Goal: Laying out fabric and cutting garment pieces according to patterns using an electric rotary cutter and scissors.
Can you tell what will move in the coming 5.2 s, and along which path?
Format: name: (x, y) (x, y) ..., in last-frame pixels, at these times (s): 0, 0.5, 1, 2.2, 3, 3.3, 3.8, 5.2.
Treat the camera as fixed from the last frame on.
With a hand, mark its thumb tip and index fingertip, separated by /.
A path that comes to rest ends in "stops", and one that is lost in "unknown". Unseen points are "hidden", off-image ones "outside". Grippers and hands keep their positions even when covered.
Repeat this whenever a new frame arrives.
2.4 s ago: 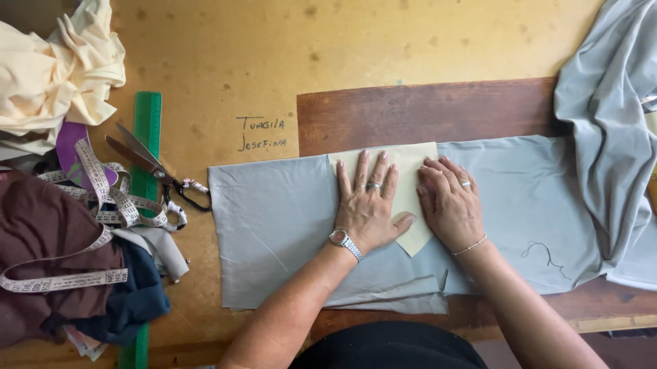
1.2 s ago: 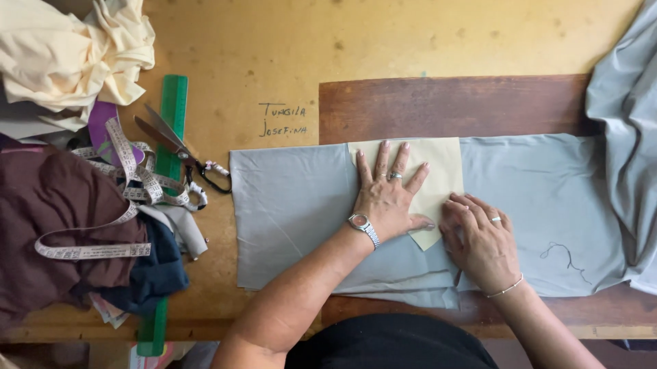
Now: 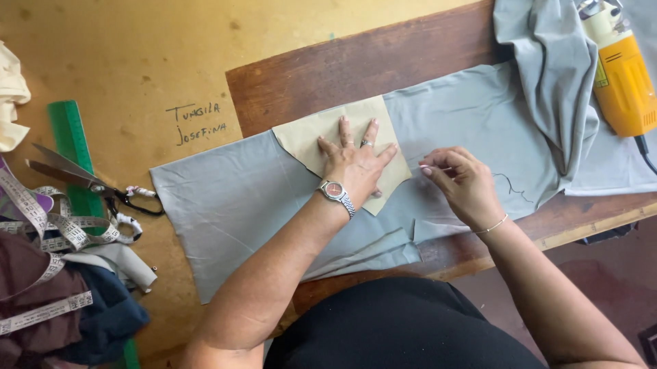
pink tailor's chalk: (424, 169) (414, 165) (413, 156) hidden hidden hidden (382, 224) hidden
left hand: (375, 195)/(394, 146) (376, 191)/(402, 164) (376, 191)/(400, 165) (373, 205)/(396, 167) (374, 206)/(398, 168) (374, 206)/(398, 169) (374, 207)/(397, 168) (372, 200)/(377, 149)
right hand: (423, 169)/(426, 162) (415, 168)/(412, 162) (410, 159)/(410, 151) (391, 218)/(382, 215) (406, 191)/(399, 191) (423, 175)/(418, 177) (388, 226)/(387, 221) (390, 177)/(393, 176)

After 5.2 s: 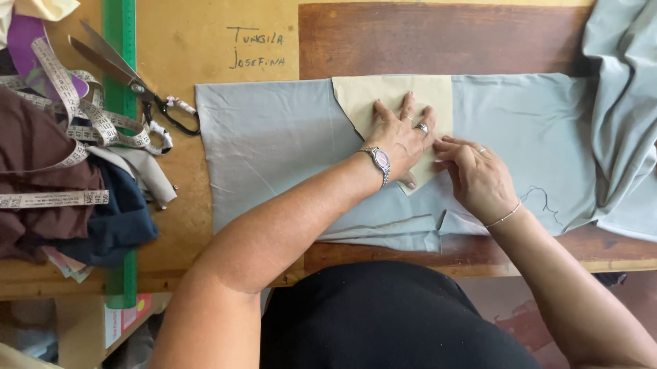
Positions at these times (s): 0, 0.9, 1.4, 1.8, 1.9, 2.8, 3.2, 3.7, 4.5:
beige paper pattern: (395, 111) (395, 111) (395, 111) (395, 111) (395, 111) (395, 111) (395, 111) (395, 111) (409, 74)
pink tailor's chalk: hidden hidden hidden hidden hidden (356, 141) (342, 124) (326, 80) hidden
left hand: (411, 179)/(432, 128) (479, 148)/(429, 117) (439, 138)/(416, 111) (440, 141)/(420, 107) (441, 140)/(424, 106) (443, 146)/(428, 113) (439, 144)/(426, 111) (441, 147)/(429, 112) (452, 270)/(452, 266)
right hand: (440, 159)/(444, 158) (475, 160)/(473, 156) (401, 170)/(393, 184) (395, 174)/(390, 188) (393, 172)/(392, 190) (380, 146)/(361, 152) (356, 118)/(342, 128) (327, 80)/(322, 83) (461, 41)/(462, 37)

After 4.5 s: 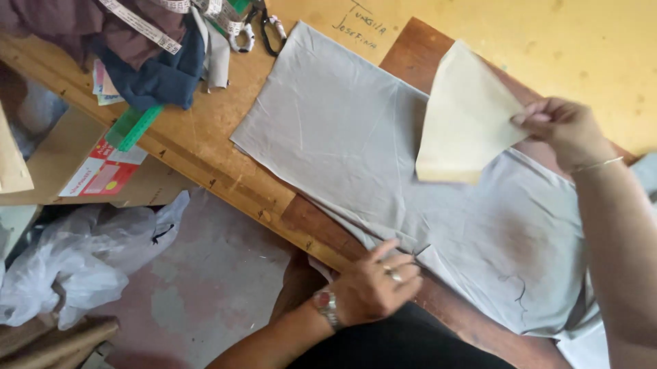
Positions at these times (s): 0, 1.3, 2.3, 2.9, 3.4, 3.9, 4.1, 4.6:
beige paper pattern: (464, 121) (498, 69) stops
left hand: (413, 279)/(414, 280) (323, 215)/(311, 156) (360, 247)/(362, 240) (358, 241)/(358, 236) (356, 237)/(353, 237) (356, 240)/(354, 240) (360, 240)/(359, 240) (363, 253)/(364, 251)
right hand: (518, 122)/(521, 118) (611, 300)/(594, 301) (631, 304)/outside unknown

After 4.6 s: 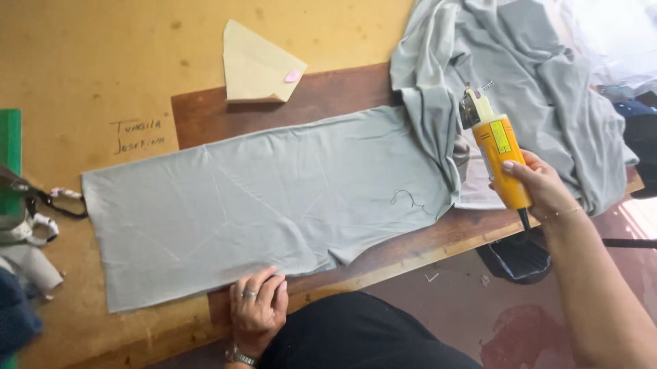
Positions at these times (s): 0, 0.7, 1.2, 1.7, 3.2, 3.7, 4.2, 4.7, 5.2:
yellow electric rotary cutter: (498, 152) (430, 313) (407, 339) (394, 303) (355, 218) (342, 187) (324, 144) (433, 163) (410, 245)
left hand: (282, 282)/(282, 279) (323, 284)/(323, 254) (314, 243)/(324, 244) (308, 239)/(313, 246) (312, 244)/(317, 242) (313, 246)/(318, 242) (313, 249)/(311, 253) (359, 223)/(345, 187) (258, 239)/(245, 206)
right hand: (506, 168)/(500, 153) (433, 346)/(418, 320) outside/(413, 354) (386, 336)/(398, 314) (346, 242)/(362, 230) (331, 211)/(348, 202) (311, 166)/(327, 160) (442, 191)/(415, 158) (403, 286)/(391, 268)

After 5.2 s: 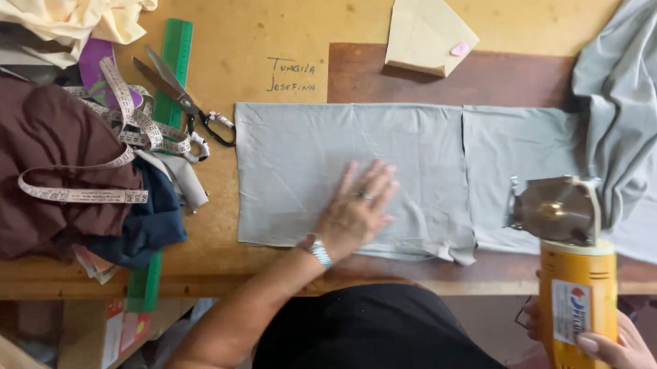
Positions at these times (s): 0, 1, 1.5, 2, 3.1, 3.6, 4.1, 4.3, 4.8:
yellow electric rotary cutter: (575, 282) (392, 331) (391, 291) (386, 249) (372, 153) (453, 183) outside (573, 343) (533, 306)
folded gray fabric piece: hidden hidden hidden hidden (407, 180) (407, 180) (407, 180) (410, 180) (366, 208)
left hand: (396, 220)/(398, 185) (319, 232)/(331, 239) (310, 229)/(318, 237) (313, 227)/(317, 236) (320, 239)/(315, 244) (319, 205)/(314, 148) (344, 199)/(341, 161) (390, 248)/(401, 249) (349, 293)/(348, 285)
right hand: (557, 323)/(532, 295) (368, 365)/(390, 343) (370, 327)/(389, 310) (367, 276)/(388, 264) (348, 178)/(372, 173) (440, 225)/(438, 193) outside/(534, 359) outside/(544, 337) (540, 343)/(526, 313)

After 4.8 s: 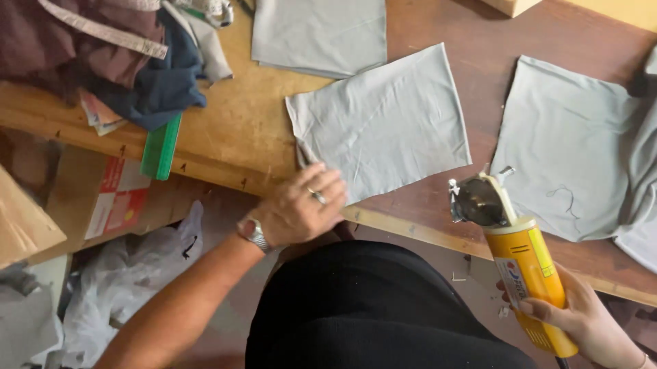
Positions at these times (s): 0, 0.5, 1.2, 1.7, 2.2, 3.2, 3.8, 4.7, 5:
yellow electric rotary cutter: (521, 266) (465, 265) (444, 255) (443, 246) (440, 242) (442, 215) (426, 196) (358, 138) (366, 138)
folded gray fabric piece: (382, 125) (376, 122) (372, 124) (371, 123) (370, 123) (371, 121) (370, 117) (403, 94) (403, 94)
narrow gray fabric strip: hidden hidden hidden hidden hidden hidden hidden (317, 155) (281, 143)
left hand: (343, 196)/(343, 190) (343, 184)/(345, 188) (340, 186)/(343, 186) (338, 186)/(341, 186) (335, 186)/(339, 186) (336, 188)/(335, 188) (337, 191)/(337, 192) (341, 205)/(340, 210) (312, 197)/(315, 189)
right hand: (518, 300)/(510, 274) (466, 314)/(471, 289) (439, 297)/(446, 276) (436, 288)/(445, 267) (433, 283)/(439, 263) (441, 256)/(448, 228) (429, 234)/(436, 207) (349, 175)/(366, 156) (372, 174)/(369, 157)

